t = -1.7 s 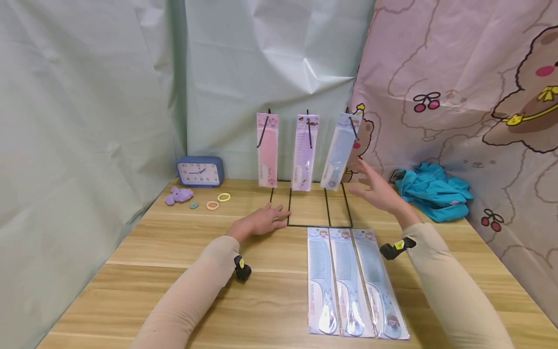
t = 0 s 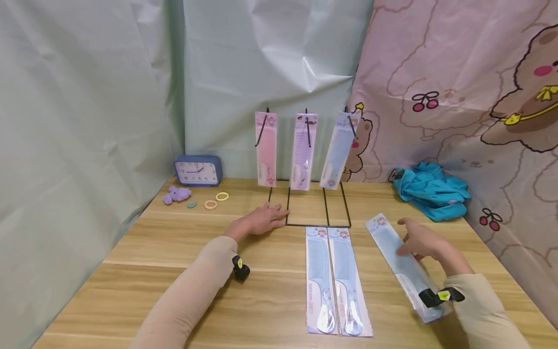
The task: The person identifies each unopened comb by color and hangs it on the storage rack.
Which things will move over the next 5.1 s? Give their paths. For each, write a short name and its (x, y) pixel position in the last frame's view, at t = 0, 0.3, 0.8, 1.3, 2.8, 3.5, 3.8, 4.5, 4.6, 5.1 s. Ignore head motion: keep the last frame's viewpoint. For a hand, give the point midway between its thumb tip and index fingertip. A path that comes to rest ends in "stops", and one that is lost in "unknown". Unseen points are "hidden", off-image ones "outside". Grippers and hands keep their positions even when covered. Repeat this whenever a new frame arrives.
packaged blue comb: (404, 267) (409, 229) (384, 219) (366, 203) (345, 165) (341, 157) (341, 150) stops
packaged blue comb: (348, 280) (348, 280) (348, 280) (348, 280) (348, 280) (348, 280) (348, 280) (348, 280) (348, 279) (380, 266)
right hand: (388, 237) (395, 210) (382, 202) (363, 188) (341, 155) (337, 156) (339, 174) (338, 246) (337, 250) (367, 252)

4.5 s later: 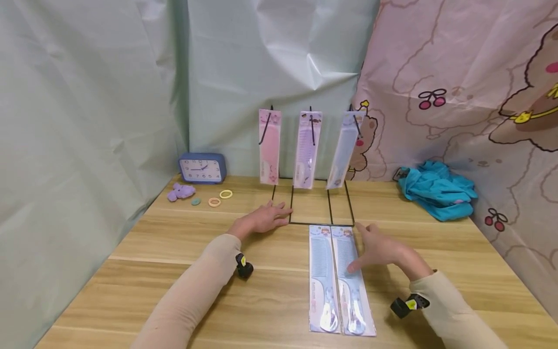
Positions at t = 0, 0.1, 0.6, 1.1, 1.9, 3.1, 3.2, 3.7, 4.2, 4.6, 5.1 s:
packaged blue comb: (351, 279) (352, 279) (384, 265) (415, 241) (366, 195) (352, 169) (350, 168) (349, 164) (348, 162) (346, 161) (346, 158)
right hand: (342, 245) (340, 249) (371, 251) (406, 231) (366, 187) (347, 164) (346, 162) (343, 157) stops

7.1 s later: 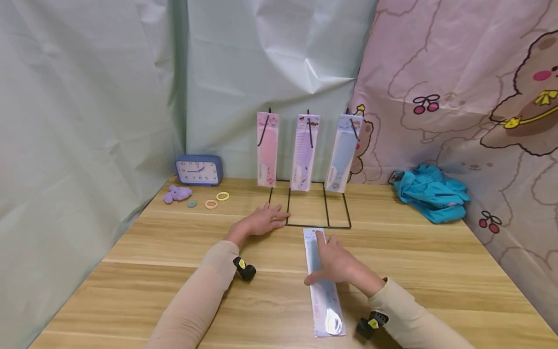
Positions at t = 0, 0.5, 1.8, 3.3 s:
packaged blue comb: (323, 281) (334, 270) (351, 194) (344, 165)
right hand: (302, 256) (313, 250) (348, 187) (340, 163)

